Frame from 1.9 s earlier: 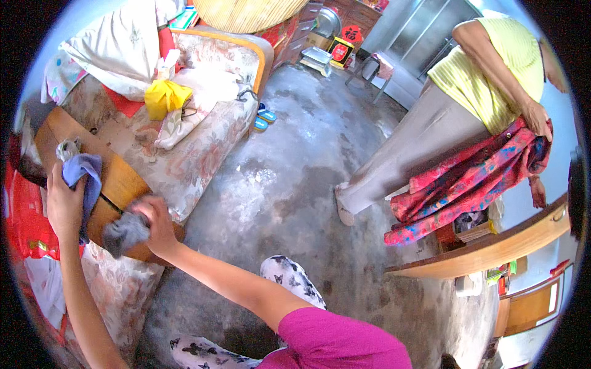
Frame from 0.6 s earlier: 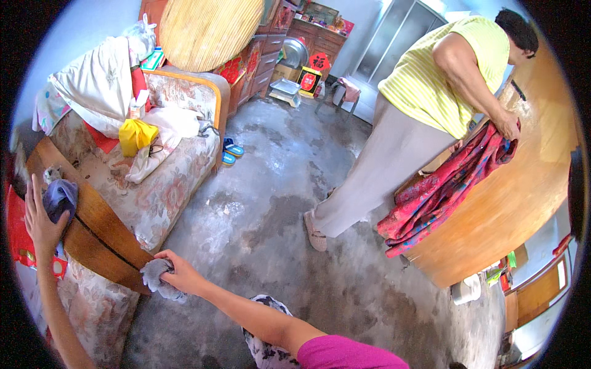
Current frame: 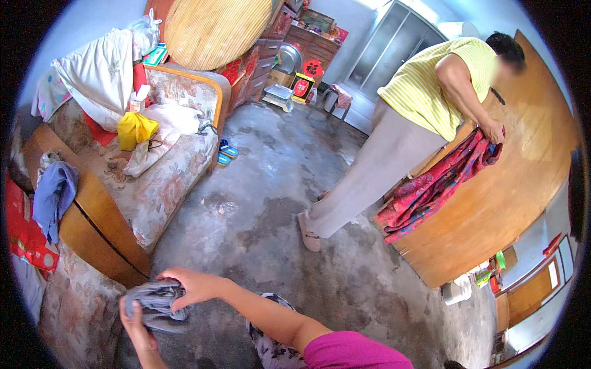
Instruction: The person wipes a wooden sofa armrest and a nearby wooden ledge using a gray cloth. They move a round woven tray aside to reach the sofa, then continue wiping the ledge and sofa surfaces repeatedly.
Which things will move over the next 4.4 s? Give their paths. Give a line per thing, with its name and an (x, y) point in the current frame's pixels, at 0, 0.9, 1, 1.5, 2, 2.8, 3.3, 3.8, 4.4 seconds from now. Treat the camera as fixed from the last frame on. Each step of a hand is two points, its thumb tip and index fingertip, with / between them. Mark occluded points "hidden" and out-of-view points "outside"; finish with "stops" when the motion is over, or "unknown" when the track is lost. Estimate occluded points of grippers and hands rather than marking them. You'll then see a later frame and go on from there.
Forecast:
gray wiping cloth: (157, 306) (151, 305) (152, 290) (156, 295) (138, 286) (168, 264) (168, 252) (105, 207) (111, 200)
bundle of blue and whitish cloths: (54, 192) (54, 192) (54, 192) (54, 192) (54, 192) (54, 192) (54, 192) (54, 192) (53, 168)
left hand: (133, 303)/(128, 290) (117, 310)/(129, 296) (121, 299)/(137, 290) (125, 294)/(147, 280) (114, 300)/(129, 284) (136, 292)/(143, 290) outside/(277, 368) (64, 290)/(62, 274) (64, 180)/(51, 166)
right hand: (176, 304)/(160, 279) (166, 292)/(152, 277) (167, 266)/(156, 251) (163, 293)/(149, 266) (153, 306)/(152, 266) (167, 256)/(160, 265) (170, 257)/(165, 260) (108, 223)/(105, 200) (119, 218)/(115, 188)

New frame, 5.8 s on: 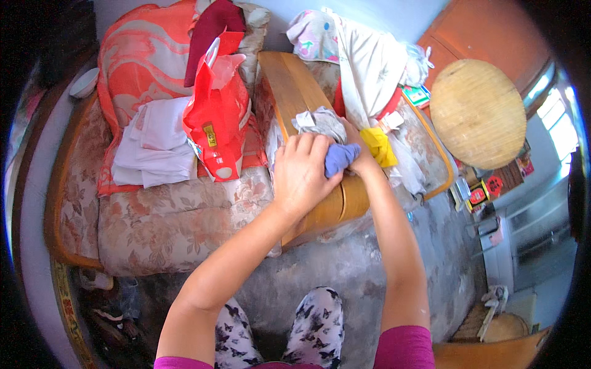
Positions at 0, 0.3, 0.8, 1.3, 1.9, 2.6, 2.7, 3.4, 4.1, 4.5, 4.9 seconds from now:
gray wiping cloth: hidden (296, 85) (274, 93) (314, 212) (296, 156) (348, 216) (344, 198) (297, 103) (315, 117) (343, 168) (328, 229)
bundle of blue and whitish cloths: (331, 146) (327, 151) (325, 149) (236, 162) (258, 171) (326, 157) (326, 161) (323, 166) (334, 169) (330, 172) (328, 173)
left hand: (335, 169)/(330, 144) (332, 176)/(332, 148) (323, 168)/(323, 145) (228, 153)/(226, 143) (268, 165)/(260, 149) (335, 172)/(325, 139) (335, 178)/(330, 144) (322, 185)/(333, 163) (333, 185)/(343, 162) (330, 181)/(334, 160) (329, 181)/(332, 160)
right hand: (327, 139)/(330, 117) (301, 93)/(301, 76) (279, 108)/(279, 85) (316, 227)/(308, 202) (300, 173)/(305, 143) (345, 227)/(360, 206) (345, 211)/(358, 183) (303, 111)/(302, 97) (327, 131)/(328, 119) (337, 191)/(345, 167) (323, 237)/(332, 221)

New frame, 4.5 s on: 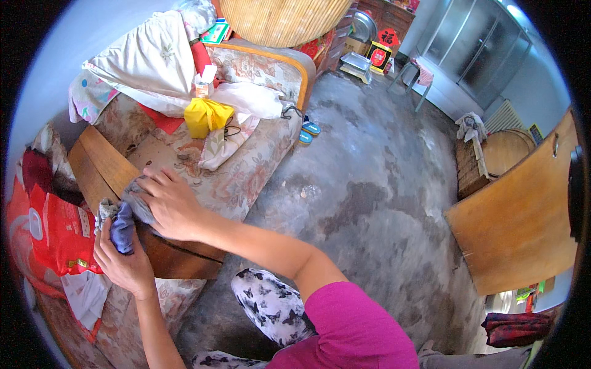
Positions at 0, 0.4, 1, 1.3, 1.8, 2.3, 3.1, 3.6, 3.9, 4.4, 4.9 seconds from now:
gray wiping cloth: (138, 197) (196, 240) (202, 252) (210, 254) (209, 257) (178, 265) (227, 222) (216, 213) (218, 266) (159, 315) hidden
bundle of blue and whitish cloths: (118, 224) (119, 224) (115, 226) (123, 213) (136, 177) (133, 176) (146, 169) (136, 176) (135, 203) stops
left hand: (127, 228)/(105, 219) (129, 227)/(107, 218) (128, 225)/(106, 216) (130, 225)/(109, 211) (133, 202)/(113, 189) (129, 208)/(109, 194) (137, 192)/(119, 186) (135, 196)/(101, 175) (121, 254)/(104, 246) (159, 321)/(159, 305) unknown
right hand: (151, 219)/(138, 194) (202, 249)/(189, 233) (201, 254)/(197, 245) (214, 256)/(208, 242) (208, 263)/(206, 254) (179, 273)/(178, 270) (224, 235)/(231, 217) (211, 238)/(212, 223) (228, 263)/(216, 260) (177, 325)/(148, 304) (124, 227)/(110, 204)

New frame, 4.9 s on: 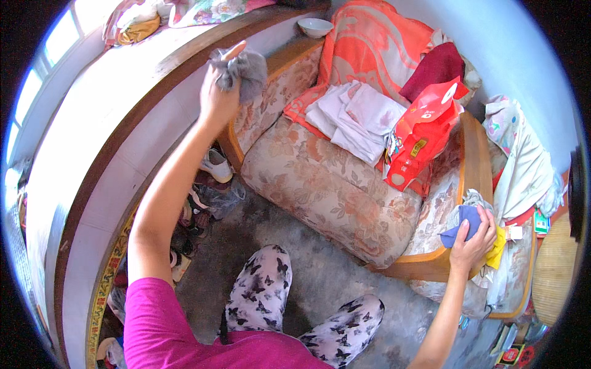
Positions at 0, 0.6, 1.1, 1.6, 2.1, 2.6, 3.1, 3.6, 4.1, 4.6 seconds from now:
gray wiping cloth: (242, 72) (293, 53) (290, 64) (225, 129) (258, 81) (225, 183) (227, 149) (239, 175) (251, 172) (257, 189)
bundle of blue and whitish cloths: (466, 220) (470, 236) (469, 230) (468, 226) (467, 226) (467, 223) (476, 228) (481, 225) (492, 232) (491, 231)
left hand: (238, 80)/(246, 54) (304, 58)/(290, 46) (287, 72)/(293, 58) (226, 145)/(232, 119) (257, 89)/(256, 74) (225, 181)/(219, 170) (241, 163)/(226, 147) (240, 180)/(232, 166) (258, 185)/(245, 174) (258, 183)/(256, 185)
right hand: (467, 220)/(482, 206) (469, 231)/(484, 218) (470, 228)/(484, 215) (469, 226)/(482, 212) (472, 227)/(484, 212) (473, 223)/(483, 209) (479, 227)/(489, 214) (484, 224)/(493, 211) (493, 227)/(502, 215) (492, 227)/(501, 215)

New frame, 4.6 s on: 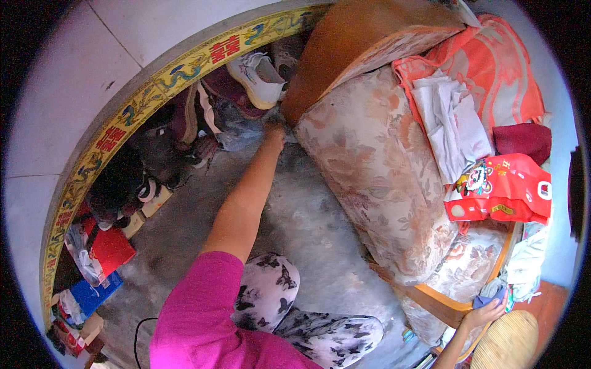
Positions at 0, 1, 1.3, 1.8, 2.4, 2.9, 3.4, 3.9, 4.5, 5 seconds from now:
gray wiping cloth: (277, 123) (278, 132) (284, 110) (357, 7) outside (274, 97) (530, 243) (511, 276) (512, 266) (512, 262)
bundle of blue and whitish cloths: (491, 295) (488, 293) (487, 291) (485, 289) (486, 285) (487, 286) (489, 291) (491, 293) (493, 295) (487, 314)
left hand: (282, 116)/(277, 116) (279, 121)/(275, 124) (291, 106)/(285, 105) (343, 38)/(355, 5) (384, 3)/outside (261, 98)/(273, 75) (522, 249)/(543, 228) (501, 280)/(516, 277) (512, 268)/(517, 256) (512, 266)/(521, 249)
right hand: (499, 299)/(507, 292) (494, 301)/(503, 294) (492, 298)/(502, 291) (491, 296)/(500, 288) (491, 291)/(501, 285) (487, 287)/(500, 284) (482, 290)/(500, 290) (503, 262)/(509, 258) (488, 294)/(501, 294) (472, 315)/(498, 316)

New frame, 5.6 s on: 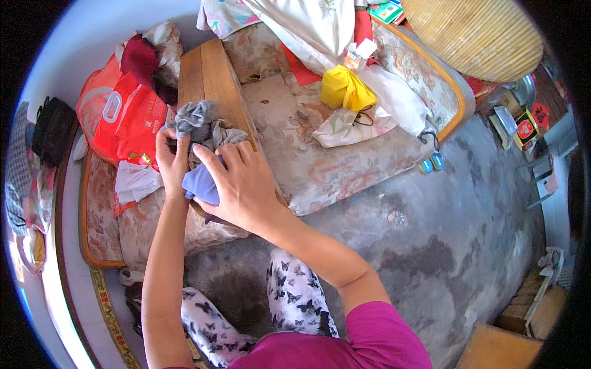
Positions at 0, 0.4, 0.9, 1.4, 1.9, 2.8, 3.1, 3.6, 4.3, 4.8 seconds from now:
gray wiping cloth: (196, 118) (199, 112) (185, 114) (209, 101) (270, 106) (263, 183) (269, 196) (292, 224) (246, 190) (272, 206)
bundle of blue and whitish cloths: (207, 173) (201, 169) (217, 151) (221, 147) (225, 136) (223, 146) (226, 153) (218, 143) (222, 134) (224, 132)
left hand: (184, 133)/(178, 136) (177, 129)/(168, 110) (223, 146)/(207, 127) (218, 150)/(207, 130) (218, 134)/(209, 123) (210, 137)/(209, 120) (223, 152)/(212, 126) (210, 142)/(198, 128) (225, 140)/(200, 123) (220, 134)/(197, 119)
right hand: (206, 196)/(201, 148) (200, 180)/(196, 120) (172, 99)/(189, 70) (192, 102)/(218, 98) (284, 89)/(285, 93) (259, 194)/(267, 182) (266, 205)/(278, 193) (295, 221)/(308, 215) (232, 205)/(248, 195) (280, 203)/(293, 198)

